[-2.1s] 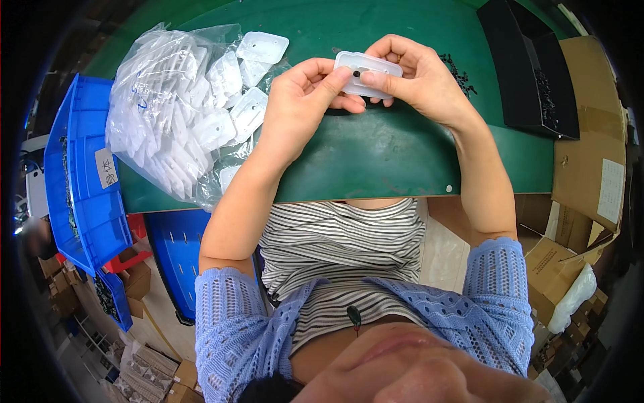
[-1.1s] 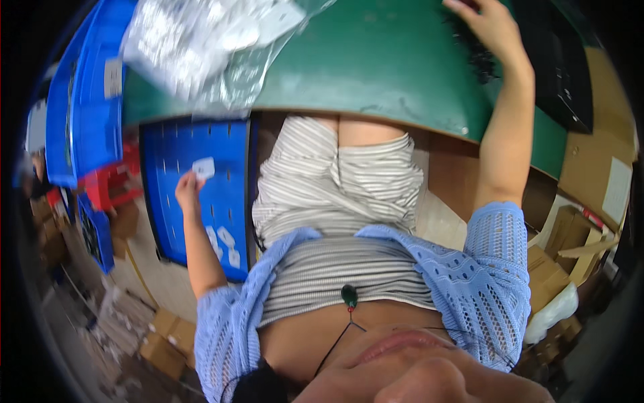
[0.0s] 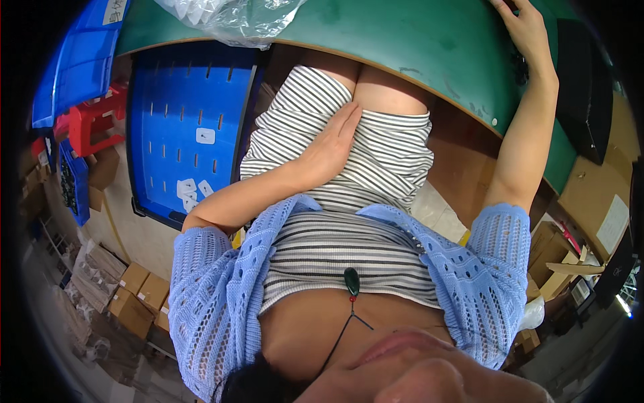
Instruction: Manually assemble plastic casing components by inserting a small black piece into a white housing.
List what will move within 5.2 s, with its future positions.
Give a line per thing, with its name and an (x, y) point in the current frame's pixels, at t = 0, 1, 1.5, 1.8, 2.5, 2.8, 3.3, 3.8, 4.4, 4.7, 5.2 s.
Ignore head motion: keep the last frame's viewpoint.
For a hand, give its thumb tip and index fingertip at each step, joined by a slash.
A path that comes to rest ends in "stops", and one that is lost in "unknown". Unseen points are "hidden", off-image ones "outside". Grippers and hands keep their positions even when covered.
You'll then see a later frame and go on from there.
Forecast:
left hand: (346, 136)/(360, 106) (340, 132)/(359, 106) (344, 130)/(363, 110) (361, 130)/(389, 118) outside outside outside outside outside outside outside
right hand: outside (418, 127)/(413, 126) (399, 137)/(398, 137) (422, 133)/(423, 132) (510, 21)/(521, 21) (509, 4)/(513, 7) outside outside outside outside outside

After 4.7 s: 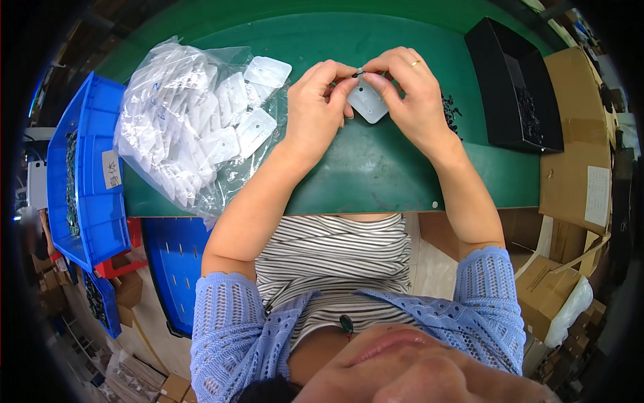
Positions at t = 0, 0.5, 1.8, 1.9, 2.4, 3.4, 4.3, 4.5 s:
white plastic housing: (368, 101) (362, 72) (361, 67) (360, 67) (356, 72) (355, 69) (372, 85) (374, 89)
small black insert: (359, 73) (357, 73) (359, 74) (358, 72) (357, 75) (354, 73) (361, 84) (363, 89)
left hand: (356, 81)/(356, 78) (347, 75)/(350, 73) (356, 78)/(349, 73) (357, 77)/(349, 74) (351, 75)/(347, 77) (346, 67)/(346, 70) (353, 79)/(358, 76) (356, 84)/(361, 77)
right hand: (372, 75)/(375, 68) (371, 79)/(380, 79) (366, 76)/(375, 77) (365, 75)/(375, 76) (373, 71)/(385, 62) (362, 78)/(365, 65) (373, 85)/(377, 83) (373, 91)/(377, 88)

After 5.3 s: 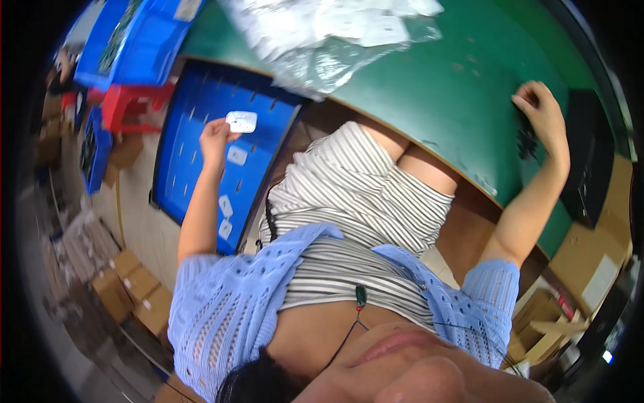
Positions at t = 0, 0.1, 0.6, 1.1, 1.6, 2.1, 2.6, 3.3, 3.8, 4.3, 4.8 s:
white plastic housing: (241, 122) (237, 126) (247, 137) stops
left hand: (228, 122)/(229, 118) (227, 124)/(227, 122) (236, 123)/(232, 117) (381, 200)/(395, 198) (384, 280)/(384, 278) (387, 304)/(381, 282) (399, 316)/(389, 298) (395, 294)/(389, 292) (401, 283)/(404, 286) (424, 280)/(426, 276) (469, 192)/(475, 193)
right hand: (516, 96)/(524, 96) (517, 95)/(523, 95) (420, 277)/(421, 270) (405, 324)/(405, 314) (386, 333)/(393, 314) (377, 348)/(386, 325) (396, 333)/(395, 323) (382, 325)/(380, 313) (395, 300)/(398, 292) (393, 289)/(398, 284) (515, 224)/(516, 215)

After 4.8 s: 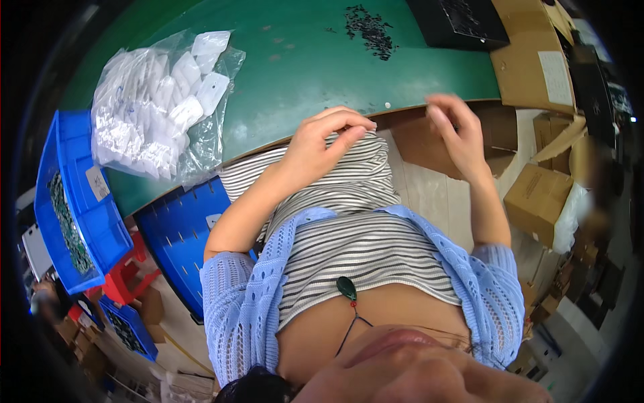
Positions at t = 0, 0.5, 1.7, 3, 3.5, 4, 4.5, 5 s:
white plastic housing: hidden hidden hidden hidden hidden hidden (209, 10) (227, 3)
clear bag of white housings: (157, 109) (157, 109) (175, 107) (148, 101) (126, 103) (127, 109) (117, 108) (117, 108)
left hand: (362, 128)/(369, 123) (258, 97)/(258, 90) (98, 143)/(109, 137) (93, 110)/(78, 122) (64, 106)/(66, 105) (81, 111)/(79, 111) (187, 56)/(172, 36) (226, 6)/(212, 5)
right hand: (430, 109)/(426, 101) (332, 30)/(336, 25) (140, 55)/(161, 42) (151, 65)/(154, 58) (159, 120)/(154, 115) (162, 114)/(147, 102) (200, 59)/(188, 45) (299, 6)/outside

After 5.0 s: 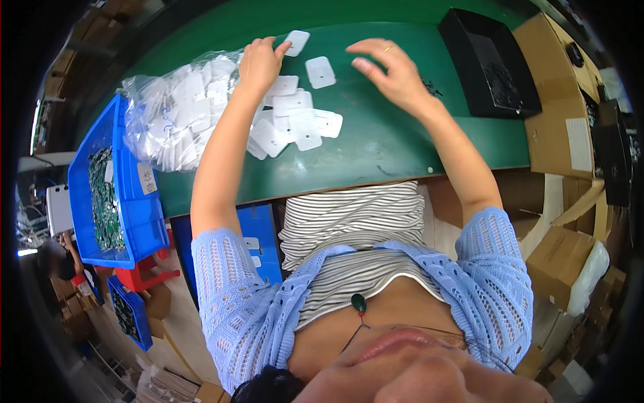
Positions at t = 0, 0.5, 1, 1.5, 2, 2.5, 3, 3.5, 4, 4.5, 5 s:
white plastic housing: (296, 42) (296, 28) (346, 56) (366, 74) (365, 69) (362, 67) (361, 69) (360, 69) (366, 71) (365, 64) (371, 67)
left hand: (294, 44)/(280, 40) (299, 38)/(286, 26) (336, 57)/(340, 46) (362, 78)/(366, 75) (363, 72)/(361, 66) (361, 70)/(357, 55) (352, 64)/(348, 48) (358, 71)/(351, 53) (364, 74)/(367, 69) (362, 70)/(360, 63) (363, 74)/(362, 69)
right hand: (364, 63)/(360, 49) (410, 85)/(414, 73) (376, 87)/(381, 83) (373, 75)/(376, 74) (375, 69)/(375, 66) (377, 68)/(378, 64) (369, 79)/(372, 67) (373, 75)/(372, 70) (379, 70)/(379, 62) (379, 71)/(382, 69) (376, 71)/(381, 70)

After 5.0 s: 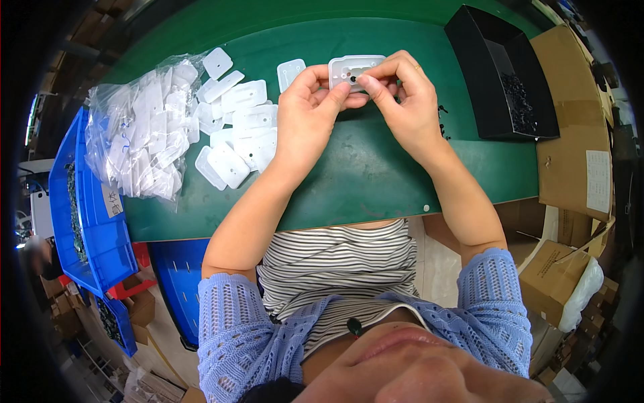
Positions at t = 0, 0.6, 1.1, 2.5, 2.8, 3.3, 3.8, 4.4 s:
white plastic housing: (356, 74) (357, 72) (356, 75) (350, 70) (352, 72) (367, 89) (286, 120) (229, 261)
left hand: (347, 82)/(345, 76) (352, 83)/(347, 83) (349, 78)/(345, 79) (339, 68)/(340, 73) (342, 70)/(342, 75) (357, 87)/(352, 86) (242, 116)/(242, 102) (215, 260)/(217, 261)
right hand: (364, 79)/(370, 78) (362, 79)/(365, 81) (368, 76)/(378, 62) (361, 84)/(368, 66) (361, 86)/(365, 71) (366, 92)/(371, 87) (393, 71)/(385, 59) (394, 90)/(405, 87)

